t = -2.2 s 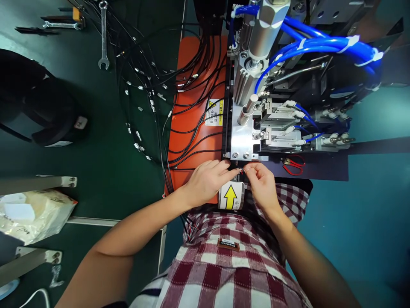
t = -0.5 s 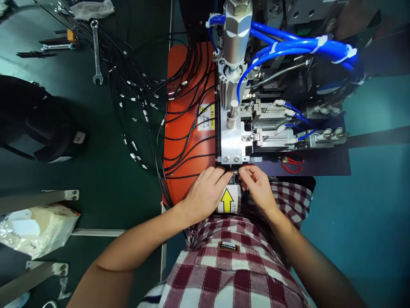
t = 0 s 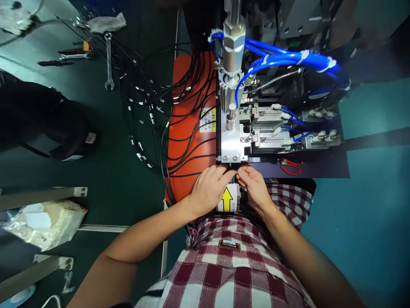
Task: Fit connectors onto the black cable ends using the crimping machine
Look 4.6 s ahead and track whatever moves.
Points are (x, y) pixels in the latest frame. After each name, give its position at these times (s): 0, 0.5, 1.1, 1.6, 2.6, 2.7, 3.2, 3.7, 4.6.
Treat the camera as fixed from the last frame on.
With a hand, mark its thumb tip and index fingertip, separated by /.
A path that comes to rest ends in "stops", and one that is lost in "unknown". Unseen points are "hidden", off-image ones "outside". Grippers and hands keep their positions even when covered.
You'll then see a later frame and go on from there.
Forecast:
black cable: (183, 175) (177, 175) (188, 160) stops
left hand: (226, 180)/(233, 172) (199, 189)/(207, 172) (190, 179)/(204, 170) (175, 196)/(176, 200) (230, 204)/(235, 191) (234, 198)/(239, 186) (237, 192)/(239, 191) (238, 188)/(238, 187) (237, 193)/(233, 193)
right hand: (238, 169)/(238, 173) (243, 169)/(240, 172) (274, 193)/(273, 192) (274, 193)/(271, 192) (236, 200)/(234, 193) (244, 196)/(242, 191) (245, 186)/(244, 189) (234, 194)/(237, 199) (242, 190)/(241, 194)

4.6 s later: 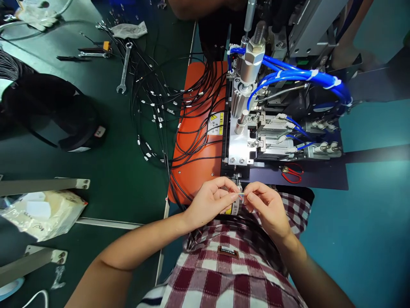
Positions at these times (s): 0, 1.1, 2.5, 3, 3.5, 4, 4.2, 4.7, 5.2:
left hand: (243, 194)/(238, 194) (243, 199)/(240, 198) (239, 190)/(234, 191) (238, 188)/(233, 189) (228, 180)/(236, 177) (230, 181)/(236, 175) stops
right hand: (247, 192)/(245, 197) (242, 191)/(246, 199) (239, 190)/(240, 196) (239, 190)/(241, 197) (242, 174)/(244, 178) stops

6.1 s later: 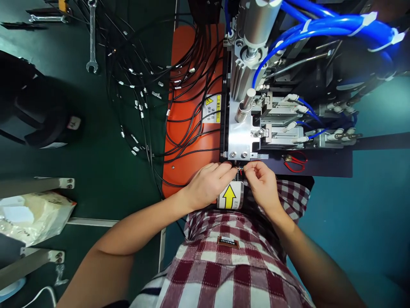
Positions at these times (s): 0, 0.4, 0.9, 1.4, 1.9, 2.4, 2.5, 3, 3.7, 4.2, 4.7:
black cable: (174, 185) (174, 185) (174, 184) (174, 185) (175, 185) (178, 185) (178, 184) (177, 183) (177, 183) (179, 184) (176, 176)
left hand: (231, 176)/(234, 171) (231, 176)/(235, 171) (230, 177)/(235, 172) (229, 178)/(236, 170) (229, 180)/(235, 170) (222, 187)/(235, 170) (223, 186)/(235, 170) (224, 181)/(236, 170) (229, 182)/(236, 171) (230, 178)/(238, 168) (209, 187)/(214, 169)

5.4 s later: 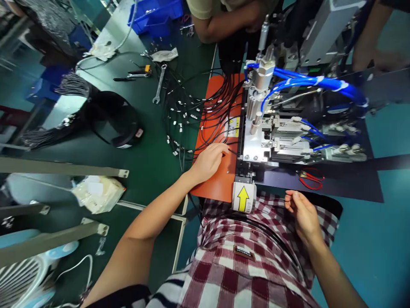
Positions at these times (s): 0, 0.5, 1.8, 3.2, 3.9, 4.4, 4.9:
black cable: hidden (201, 210) (203, 184) stops
left hand: (219, 155)/(228, 156) (201, 210)/(209, 211) (253, 192)/(257, 197) (249, 194)/(256, 185) (247, 196)/(257, 187) stops
right hand: (293, 193)/(287, 194) (292, 195)/(287, 196) (267, 187)/(260, 191) (264, 196)/(264, 197) (261, 198)/(261, 198) (260, 194)/(262, 195) (264, 195)/(263, 193)

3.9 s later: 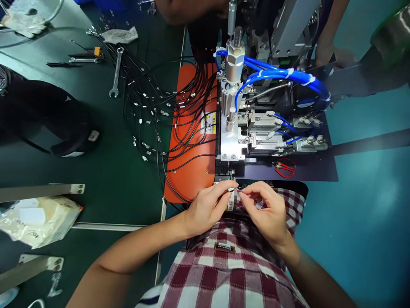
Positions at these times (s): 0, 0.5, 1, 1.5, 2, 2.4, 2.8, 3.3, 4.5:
left hand: (229, 195)/(238, 185) (229, 196)/(238, 187) (229, 196)/(239, 187) (229, 200)/(240, 191) (229, 197)/(237, 189) (239, 192)/(235, 192) (236, 191)/(231, 198) (236, 195)/(235, 195) (232, 186)/(229, 190)
right hand: (243, 195)/(242, 196) (241, 191)/(243, 192) (245, 192)/(244, 190) (244, 198)/(241, 197) (240, 188)/(240, 192) (237, 195)/(238, 199) (234, 199)/(234, 205) (234, 199)/(233, 203) (230, 190)/(233, 193)

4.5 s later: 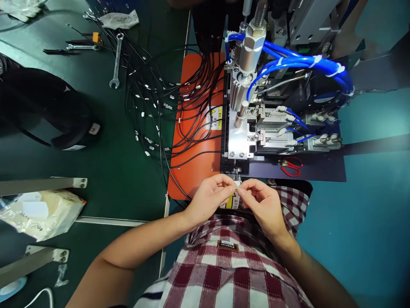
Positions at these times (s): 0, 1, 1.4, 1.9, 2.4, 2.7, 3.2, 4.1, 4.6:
left hand: (240, 186)/(236, 190) (239, 186)/(234, 190) (239, 187)/(234, 190) (241, 190)/(237, 190) (245, 194)/(240, 193) (234, 177)/(238, 176) (232, 175)/(235, 171) stops
right hand: (237, 190)/(240, 192) (238, 189)/(240, 195) (239, 190)/(240, 190) (241, 188)/(243, 196) (244, 191)/(246, 198) (246, 173)/(249, 178) (242, 167)/(243, 172) stops

